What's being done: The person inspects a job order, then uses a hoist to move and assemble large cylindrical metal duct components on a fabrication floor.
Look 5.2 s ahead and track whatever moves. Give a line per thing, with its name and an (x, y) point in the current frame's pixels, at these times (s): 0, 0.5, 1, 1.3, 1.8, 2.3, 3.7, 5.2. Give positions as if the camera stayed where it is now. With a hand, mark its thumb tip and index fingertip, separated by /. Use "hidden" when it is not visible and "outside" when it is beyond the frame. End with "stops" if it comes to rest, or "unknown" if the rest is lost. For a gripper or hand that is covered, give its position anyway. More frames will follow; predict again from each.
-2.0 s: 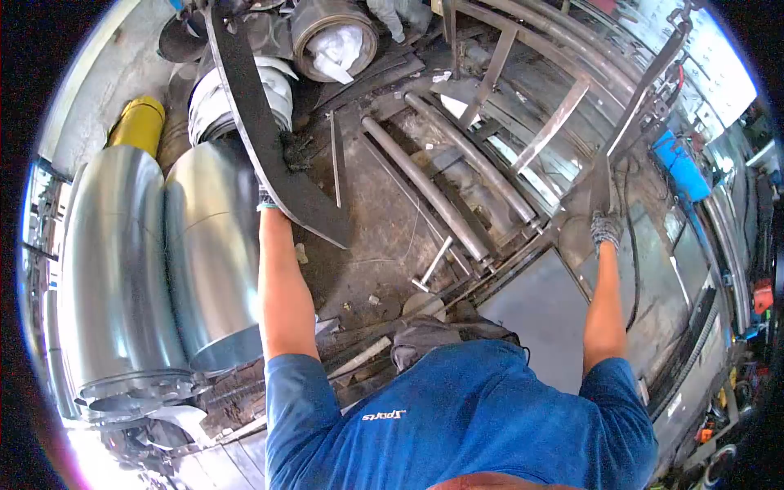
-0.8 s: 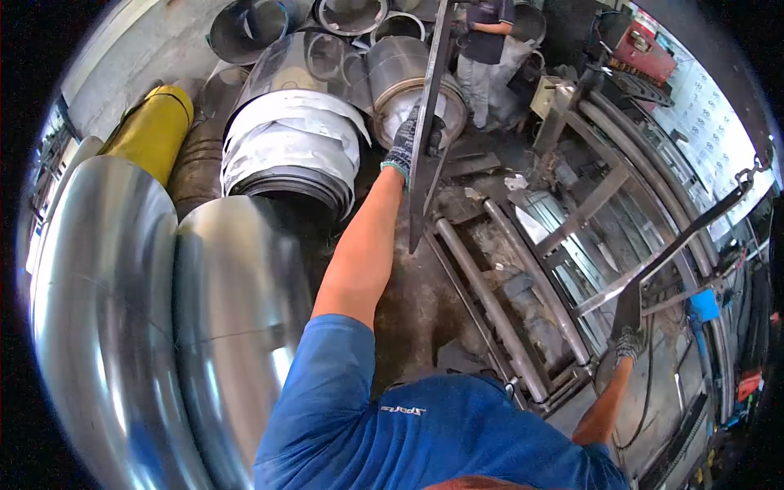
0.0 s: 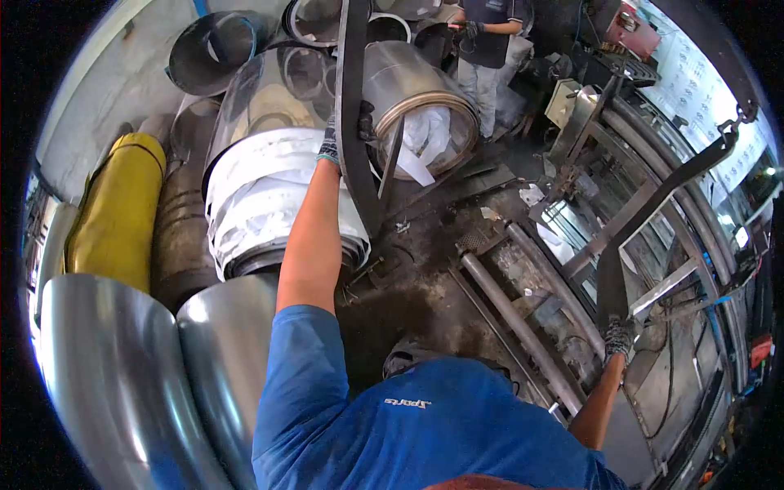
large flat steel J-shaped lifting hook: (350, 129) (320, 94) (319, 79) (330, 75) (342, 50) (343, 48) (298, 62) (300, 65)
large flat steel J-shaped lifting hook: (639, 218) (582, 171) (574, 122) (566, 104) (553, 70) (488, 56) (464, 37) (441, 10)
left hand: (352, 100)/(369, 108) (326, 62)/(336, 66) (323, 72)/(338, 75) (333, 71)/(348, 75) (348, 44)/(356, 49) (346, 36)/(352, 38) (300, 56)/(307, 54) (313, 88)/(320, 91)
right hand: (614, 317)/(625, 319) (577, 290)/(589, 295) (570, 265)/(581, 271) (574, 252)/(583, 265) (558, 241)/(569, 253) (529, 227)/(545, 239) (502, 123)/(519, 125) (395, 134)/(394, 128)

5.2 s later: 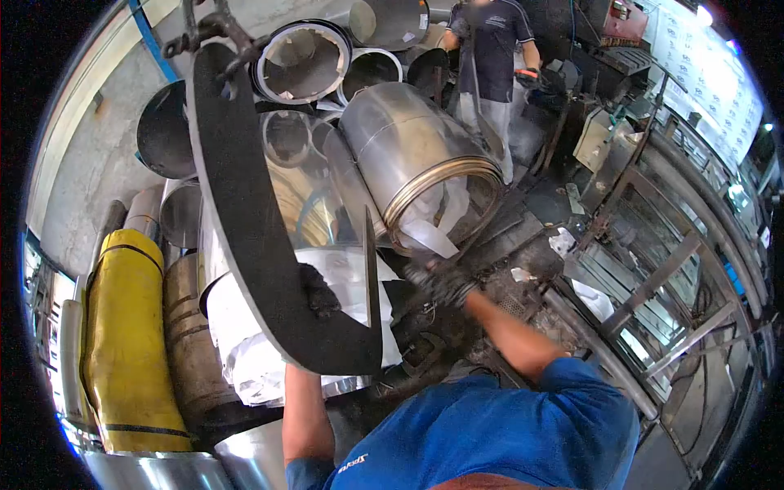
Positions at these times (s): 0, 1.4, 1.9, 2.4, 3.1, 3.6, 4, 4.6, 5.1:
large flat steel J-shaped lifting hook: (255, 239) (391, 232) (381, 267) (335, 365) (359, 375) (281, 391) (230, 394) (234, 377) (232, 381)
left hand: (290, 278)/(302, 283) (388, 347)/(394, 333) (372, 394)/(371, 381) (357, 433)/(344, 407) (369, 439)/(370, 427) (350, 441)/(357, 435) (355, 445)/(349, 441) (342, 437)/(344, 433) (353, 439)/(354, 442)
right hand: (418, 269)/(415, 256) (371, 320)/(361, 333) (365, 356)/(369, 370) (309, 420)/(311, 434) (319, 388)/(312, 411) (273, 414)/(279, 443) (252, 433)/(246, 423) (261, 434)/(249, 405) (269, 426)/(252, 390)

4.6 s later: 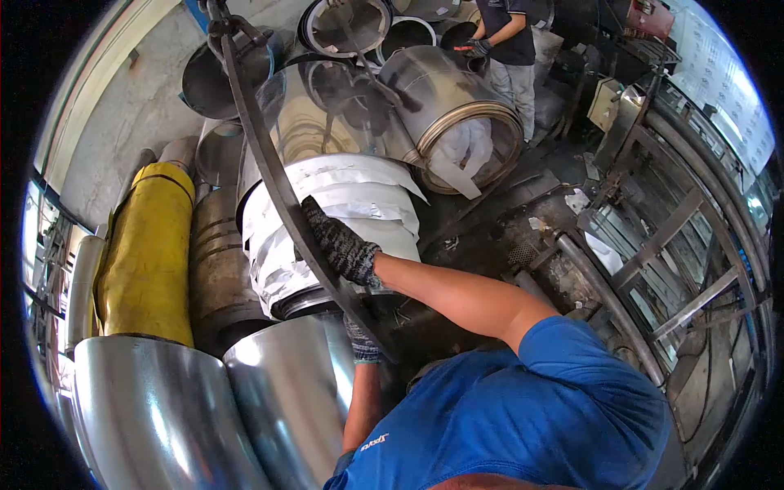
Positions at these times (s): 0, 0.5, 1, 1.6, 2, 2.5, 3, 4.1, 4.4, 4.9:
large flat steel J-shaped lifting hook: (284, 206) (287, 196) (288, 196) (284, 180) (274, 202) (282, 202) (295, 183) (289, 210) (277, 208) (275, 211)
left hand: (368, 302)/(369, 302) (380, 293)/(381, 298) (364, 290)/(370, 292) (370, 292)/(373, 298) (365, 297)/(363, 303) (365, 294)/(367, 300) (365, 283)/(369, 294) (370, 297)/(362, 289) (367, 296)/(354, 283) (365, 298)/(358, 290)
right hand: (302, 241)/(297, 218) (314, 228)/(309, 191) (312, 227)/(307, 190) (308, 205)/(303, 247) (291, 207)/(278, 221) (307, 230)/(292, 205) (312, 212)/(311, 238) (310, 238)/(302, 207) (307, 242)/(297, 206) (306, 242)/(295, 210)

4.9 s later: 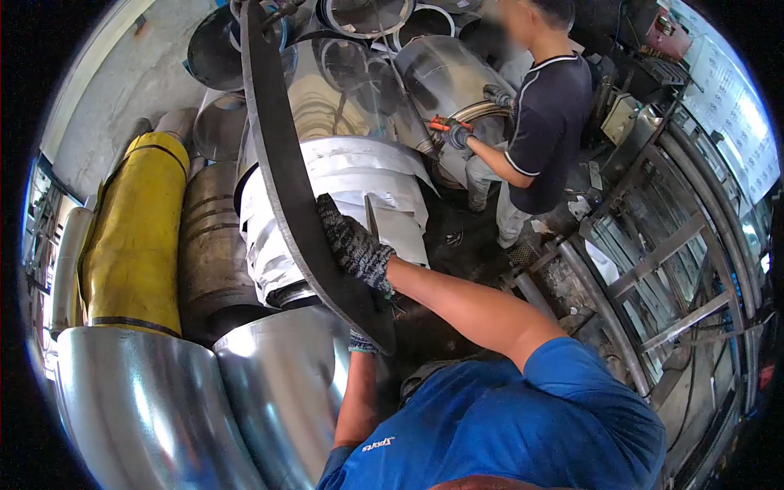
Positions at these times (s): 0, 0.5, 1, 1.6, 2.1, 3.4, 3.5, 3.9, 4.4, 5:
large flat steel J-shaped lifting hook: (292, 196) (304, 185) (306, 182) (296, 188) (279, 182) (296, 180) (298, 181) (303, 184) (301, 183) (308, 183)
left hand: (380, 296)/(373, 286) (384, 293)/(379, 287) (385, 290)/(375, 277) (379, 294)/(364, 275) (352, 292)/(355, 279) (366, 290)/(354, 271) (367, 290)/(357, 273) (359, 293)/(358, 286) (351, 288)/(353, 289) (354, 289)/(357, 289)
right hand: (330, 235)/(319, 198) (333, 228)/(332, 187) (337, 220)/(331, 181) (327, 216)/(317, 186) (312, 218)/(309, 196) (307, 203)/(301, 208) (308, 208)/(304, 201) (314, 218)/(312, 199) (309, 205)/(301, 210) (317, 215)/(316, 201)

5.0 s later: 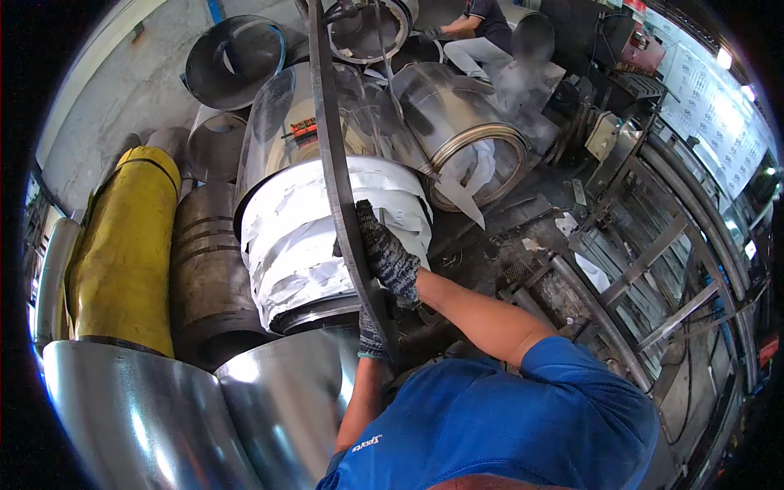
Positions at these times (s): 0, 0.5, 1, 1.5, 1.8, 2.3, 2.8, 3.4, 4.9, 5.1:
large flat steel J-shaped lifting hook: (341, 196) (344, 193) (341, 194) (340, 195) (339, 195) (345, 192) (346, 193) (346, 193) (342, 200) (320, 200)
left hand: (386, 302)/(390, 302) (388, 297)/(393, 299) (383, 293)/(391, 299) (388, 301)/(389, 301) (387, 303)/(388, 300) (387, 303)/(386, 295) (389, 305)/(390, 299) (391, 304)/(391, 301) (392, 302)/(392, 299) (383, 305)/(376, 290)
right hand: (353, 227)/(347, 214) (355, 234)/(349, 214) (352, 239)/(347, 215) (351, 243)/(346, 214) (352, 240)/(347, 215) (358, 229)/(349, 224) (356, 226)/(349, 216) (356, 235)/(350, 215) (357, 234)/(349, 214) (349, 223)/(340, 211)

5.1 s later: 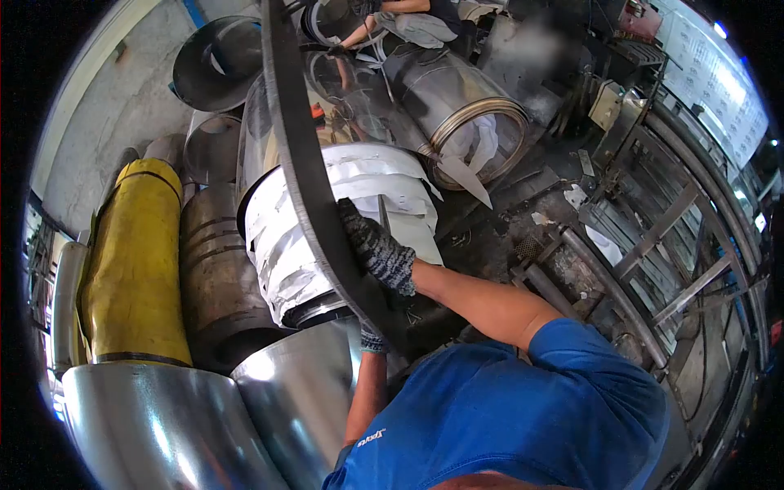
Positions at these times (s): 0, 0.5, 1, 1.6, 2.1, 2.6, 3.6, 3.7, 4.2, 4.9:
large flat steel J-shaped lifting hook: (314, 196) (274, 194) (278, 195) (363, 223) (487, 146) (529, 165) (401, 201) (375, 212) (351, 194) (353, 193)
left hand: (390, 295)/(381, 280) (387, 297)/(374, 278) (360, 298)/(367, 285) (392, 302)/(384, 282) (425, 294)/(426, 278) (458, 312)/(458, 308) (427, 319)/(430, 310) (426, 324)/(425, 309) (399, 322)/(402, 308) (432, 320)/(408, 303)
right hand: (342, 219)/(333, 206) (327, 228)/(313, 213) (328, 220)/(315, 219) (363, 269)/(349, 267) (424, 294)/(418, 302) (444, 294)/(438, 303) (414, 273)/(403, 294) (407, 263)/(395, 296) (383, 256)/(371, 289) (420, 245)/(398, 275)

